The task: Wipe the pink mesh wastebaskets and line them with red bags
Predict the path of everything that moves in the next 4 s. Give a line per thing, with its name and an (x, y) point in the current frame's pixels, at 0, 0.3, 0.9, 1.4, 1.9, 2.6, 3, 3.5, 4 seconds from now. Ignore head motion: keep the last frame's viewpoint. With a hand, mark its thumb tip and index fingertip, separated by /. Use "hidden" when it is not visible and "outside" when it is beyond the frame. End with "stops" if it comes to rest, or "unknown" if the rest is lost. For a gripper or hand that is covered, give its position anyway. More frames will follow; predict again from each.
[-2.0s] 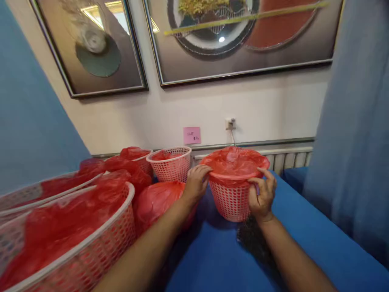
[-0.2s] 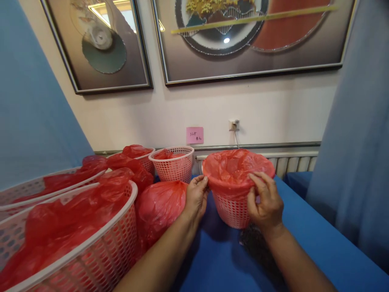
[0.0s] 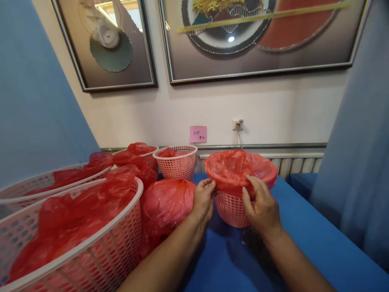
pink mesh wastebasket: (236, 203) (235, 202) (237, 201) (239, 197) (239, 198) (234, 191) (233, 189) (227, 192) (223, 192)
red plastic liner bag: (240, 169) (240, 168) (240, 167) (239, 164) (241, 160) (238, 160) (230, 159) (225, 163) (222, 163)
left hand: (217, 182)/(212, 183) (206, 177)/(205, 180) (217, 176)/(213, 164) (219, 183)/(227, 180) (256, 162)/(250, 160) (210, 166)/(215, 170) (228, 180)/(234, 163) (218, 185)/(221, 185) (211, 189)/(213, 189)
right hand: (245, 191)/(245, 176) (245, 189)/(245, 176) (246, 188)/(244, 177) (268, 181)/(264, 169) (264, 180)/(260, 171) (260, 181)/(261, 169) (253, 182)/(254, 172) (251, 182)/(249, 181) (248, 183)/(247, 176)

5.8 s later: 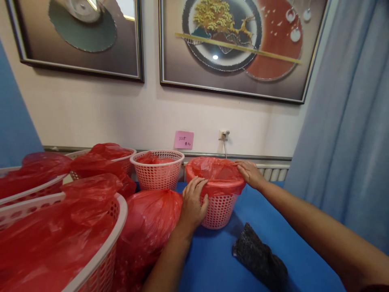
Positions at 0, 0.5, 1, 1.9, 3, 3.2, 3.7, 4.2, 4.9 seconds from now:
left hand: (204, 195)/(208, 181) (204, 194)/(208, 181) (204, 194)/(207, 180) (200, 198)/(197, 189) (202, 195)/(195, 187) (205, 197)/(192, 185) (213, 202)/(202, 184) (216, 191)/(210, 173) (215, 191)/(215, 176)
right hand: (235, 168)/(232, 171) (252, 168)/(242, 169) (247, 175)/(250, 165) (232, 191)/(236, 173) (242, 192)/(239, 190) (240, 191)/(236, 189) (257, 173)/(250, 170) (246, 176)/(243, 178) (249, 180)/(250, 176)

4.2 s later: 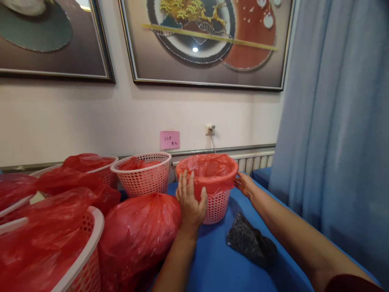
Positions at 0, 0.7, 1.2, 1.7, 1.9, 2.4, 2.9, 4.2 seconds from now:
pink mesh wastebasket: (211, 200) (211, 196) (210, 198) (211, 196) (210, 192) (208, 199) (208, 197) (237, 175)
red plastic liner bag: (207, 169) (206, 167) (208, 168) (210, 170) (211, 170) (208, 170) (209, 167) (237, 159)
left hand: (203, 189)/(193, 173) (202, 189)/(200, 174) (196, 199)/(186, 182) (216, 222)/(222, 206) (217, 217)/(222, 200) (212, 254)/(216, 243) (210, 246)/(211, 236) (216, 269)/(223, 254)
right hand: (234, 169)/(232, 172) (237, 172)/(238, 169) (233, 186)/(233, 170) (231, 184)/(224, 172) (229, 182)/(221, 175) (221, 184)/(217, 176) (224, 182)/(221, 178) (241, 170)/(243, 160)

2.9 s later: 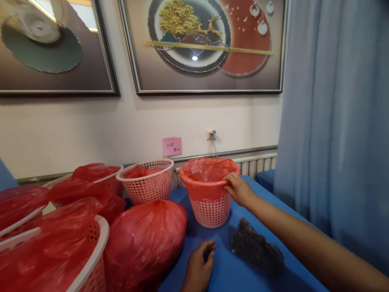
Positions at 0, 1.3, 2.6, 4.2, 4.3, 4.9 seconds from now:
pink mesh wastebasket: (210, 203) (239, 179) (252, 181) stops
red plastic liner bag: (210, 174) (240, 162) (247, 162) stops
pink mesh wastebasket: (58, 264) (58, 264) (156, 165) (206, 197) stops
filled red trash bag: (47, 251) (47, 251) (168, 159) (212, 191) (212, 192) (209, 198)
left hand: (214, 253)/(216, 243) (222, 277)/(228, 261) unknown
right hand: (227, 187)/(223, 183) (244, 174)/(245, 163) (186, 214)/(195, 205) (214, 244)/(207, 240) (215, 244)/(207, 238) (217, 240)/(211, 233)

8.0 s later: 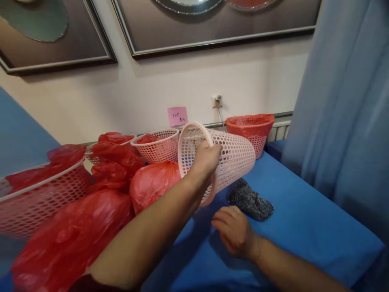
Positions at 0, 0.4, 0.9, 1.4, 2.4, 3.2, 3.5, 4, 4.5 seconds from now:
pink mesh wastebasket: (219, 161) (223, 164) (216, 162) (214, 162) hidden (214, 164) stops
dark gray cleaning cloth: (250, 200) (239, 197) (216, 161) (249, 161) (214, 169) (244, 158) (221, 164) (241, 158) (247, 161)
left hand: (224, 149)/(224, 148) (218, 181)/(218, 175) (211, 187)/(209, 175) (208, 187)/(211, 185) unknown

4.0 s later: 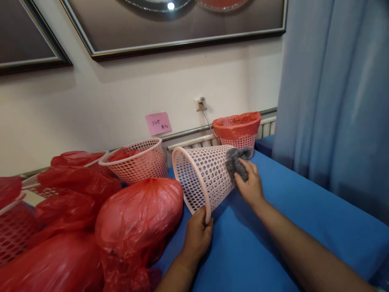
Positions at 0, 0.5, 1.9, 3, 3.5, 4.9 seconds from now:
dark gray cleaning cloth: (238, 163) (245, 165) (247, 169) (241, 166) (227, 168) (246, 170)
left hand: (214, 217)/(215, 210) (209, 213)/(210, 202) (211, 214)/(213, 204) stops
right hand: (238, 175)/(239, 161) (243, 170)/(244, 158) (245, 168)/(248, 159) (240, 173)/(241, 162) (232, 184)/(231, 170) (242, 168)/(244, 158)

